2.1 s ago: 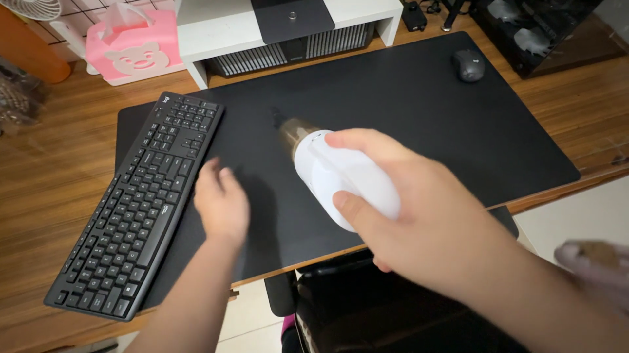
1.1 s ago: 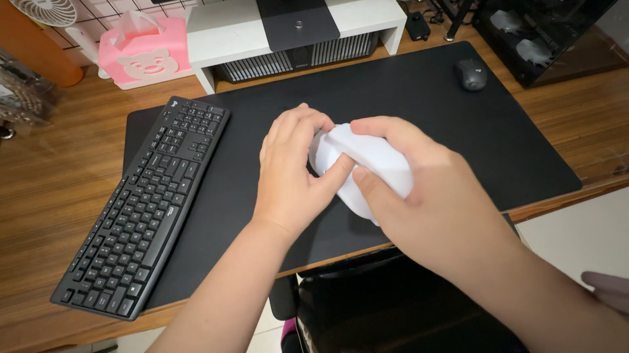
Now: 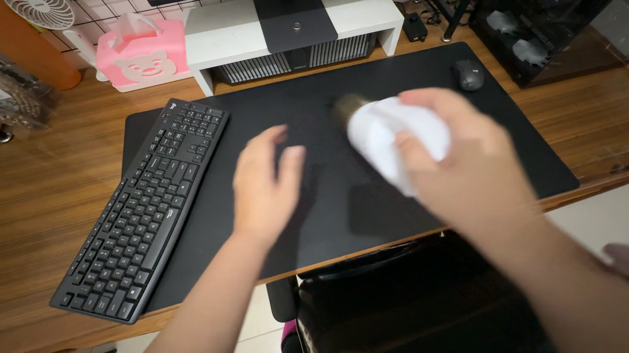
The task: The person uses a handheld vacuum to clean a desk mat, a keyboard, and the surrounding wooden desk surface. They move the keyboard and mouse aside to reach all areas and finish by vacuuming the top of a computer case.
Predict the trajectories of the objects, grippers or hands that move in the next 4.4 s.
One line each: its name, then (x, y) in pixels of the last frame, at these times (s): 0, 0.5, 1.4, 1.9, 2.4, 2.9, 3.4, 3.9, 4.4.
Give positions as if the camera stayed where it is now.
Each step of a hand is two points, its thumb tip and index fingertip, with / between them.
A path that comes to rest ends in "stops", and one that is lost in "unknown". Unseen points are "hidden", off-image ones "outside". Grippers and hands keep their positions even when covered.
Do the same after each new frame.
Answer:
white handheld vacuum: (385, 137) (338, 143) (342, 117) (389, 118) (437, 112) (441, 108) (407, 104) (416, 82) (445, 128)
black keyboard: (145, 208) (149, 208) (137, 201) (161, 221) (234, 175) (266, 124) (274, 115) (287, 105) (287, 105)
left hand: (294, 154)/(279, 133) (116, 304)/(98, 334) (36, 311)/(61, 297) (66, 347)/(87, 328) (116, 230)/(136, 221) (168, 139)/(184, 147) (186, 116)/(199, 132) (220, 103)/(224, 100) (341, 119)/(331, 82)
right hand: (397, 138)/(401, 98) (343, 172)/(340, 126) (341, 111)/(346, 69) (396, 108)/(408, 71) (446, 94)/(462, 57) (451, 94)/(469, 63) (414, 104)/(438, 72) (424, 66)/(447, 44) (452, 132)/(472, 97)

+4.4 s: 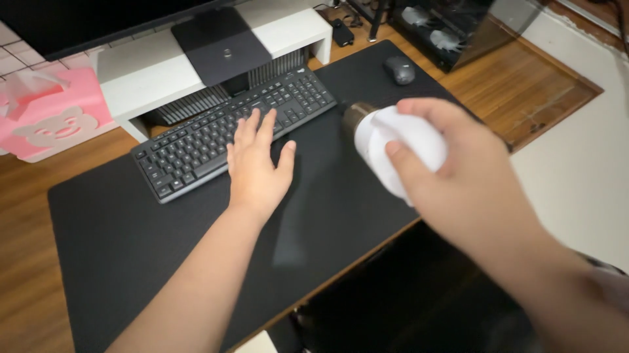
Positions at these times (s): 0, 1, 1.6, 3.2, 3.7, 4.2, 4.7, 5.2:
white handheld vacuum: (388, 145) (523, 161) (557, 93) (580, 87) (550, 102) (529, 116) (575, 57) (499, 45)
black computer mouse: (400, 70) (400, 70) (400, 70) (384, 47) (374, 135) (376, 154) (367, 153) (362, 150)
left hand: (289, 146)/(270, 113) (408, 181)/(391, 153) (403, 128)/(385, 109) (396, 50)/(391, 42) (395, 153)/(393, 145) (393, 172)/(373, 139) (385, 167)/(354, 154) (378, 165)/(347, 151)
right hand: (395, 149)/(404, 111) (552, 171)/(544, 133) (609, 96)/(574, 64) outside/(574, 70) (618, 113)/(536, 79) (577, 131)/(537, 65) (595, 53)/(580, 29) (513, 29)/(499, 13)

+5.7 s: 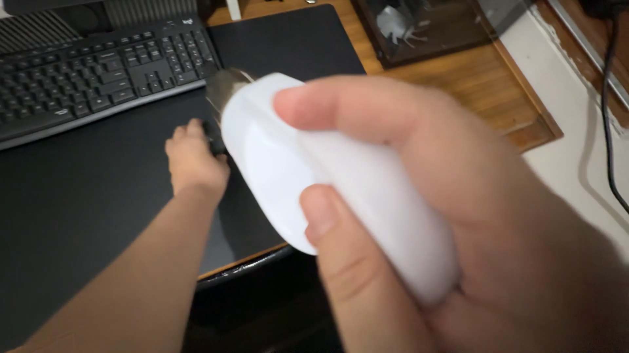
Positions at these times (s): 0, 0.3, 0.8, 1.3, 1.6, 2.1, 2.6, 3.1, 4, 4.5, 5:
white handheld vacuum: (290, 157) (370, 243) (389, 314) (390, 299) (373, 264) (257, 339) outside (379, 325) (540, 76) (486, 16) (487, 23)
black computer mouse: (215, 137) (200, 134) (209, 141) (220, 142) (205, 142) (93, 91) (110, 104) (206, 154) (262, 63) (265, 81) (265, 81)
left hand: (220, 161)/(200, 124) (213, 148)/(192, 125) (218, 170)/(193, 129) (234, 167)/(202, 137) (215, 161)/(182, 143) (61, 95)/(97, 100) (70, 116)/(119, 116) (200, 156)/(193, 157) (285, 83)/(255, 74) (307, 119)/(266, 90) (327, 153)/(291, 107)
right hand: (322, 200)/(309, 111) (396, 282)/(375, 187) outside/(409, 280) (441, 345)/(432, 267) (473, 314)/(462, 245) outside/(431, 311) unknown

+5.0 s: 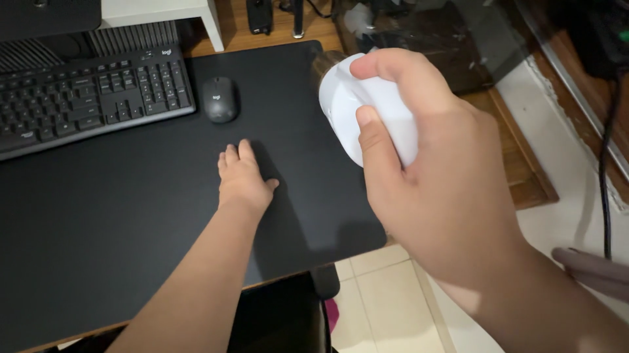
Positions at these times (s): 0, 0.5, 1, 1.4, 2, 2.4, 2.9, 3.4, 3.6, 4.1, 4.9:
white handheld vacuum: (354, 106) (374, 214) outside outside outside outside hidden hidden hidden outside outside
left hand: (276, 188)/(242, 138) (281, 245)/(260, 179) (258, 269)/(249, 228) (129, 293)/(129, 272) (124, 305)/(101, 279) (105, 320)/(79, 290) (19, 352)/(6, 323) (24, 337)/(21, 321) (52, 331)/(25, 318) (114, 333)/(99, 301) (114, 336)/(103, 300)
right hand: (361, 116)/(358, 73) (390, 233)/(391, 175) outside outside outside outside unknown

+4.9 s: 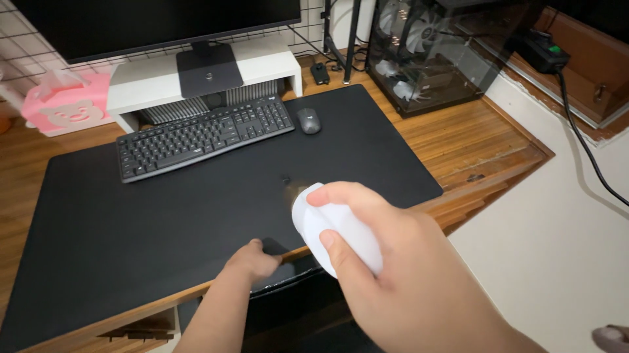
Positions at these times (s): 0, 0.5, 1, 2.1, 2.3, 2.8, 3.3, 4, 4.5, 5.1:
white handheld vacuum: (324, 224) (305, 77) (279, 37) (268, 41) (290, 70) (346, 212) (265, 253) outside outside outside
left hand: (278, 258)/(256, 245) (263, 216)/(249, 196) (277, 216)/(260, 196) (283, 225)/(263, 202) (280, 225)/(260, 203) (262, 204)/(254, 202) (200, 236)/(220, 244) outside outside outside
right hand: (331, 241)/(318, 205) (322, 68)/(312, 39) (287, 11)/(284, 9) (271, 29)/(265, 12) (305, 70)/(297, 47) (363, 260)/(349, 233) (284, 278)/(275, 237) outside outside outside

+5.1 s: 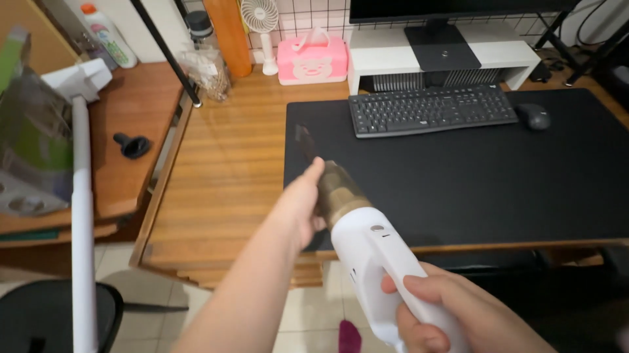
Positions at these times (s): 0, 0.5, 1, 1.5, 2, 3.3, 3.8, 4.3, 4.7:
white handheld vacuum: (369, 250) (373, 192) (336, 140) (298, 117) (269, 68) (279, 49) (287, 55) (296, 89) (302, 63)
left hand: (320, 161)/(339, 176) (349, 139)/(336, 151) (322, 98)/(322, 119) (285, 89)/(306, 105) (288, 153)/(282, 153) (276, 175)/(272, 166) stops
right hand: (413, 274)/(384, 291) (399, 186)/(380, 204) (345, 117)/(332, 136) (289, 119)/(292, 123) (269, 76)/(275, 84) (273, 46)/(287, 55) (281, 50)/(291, 68) (287, 95)/(302, 96) (320, 47)/(312, 65)

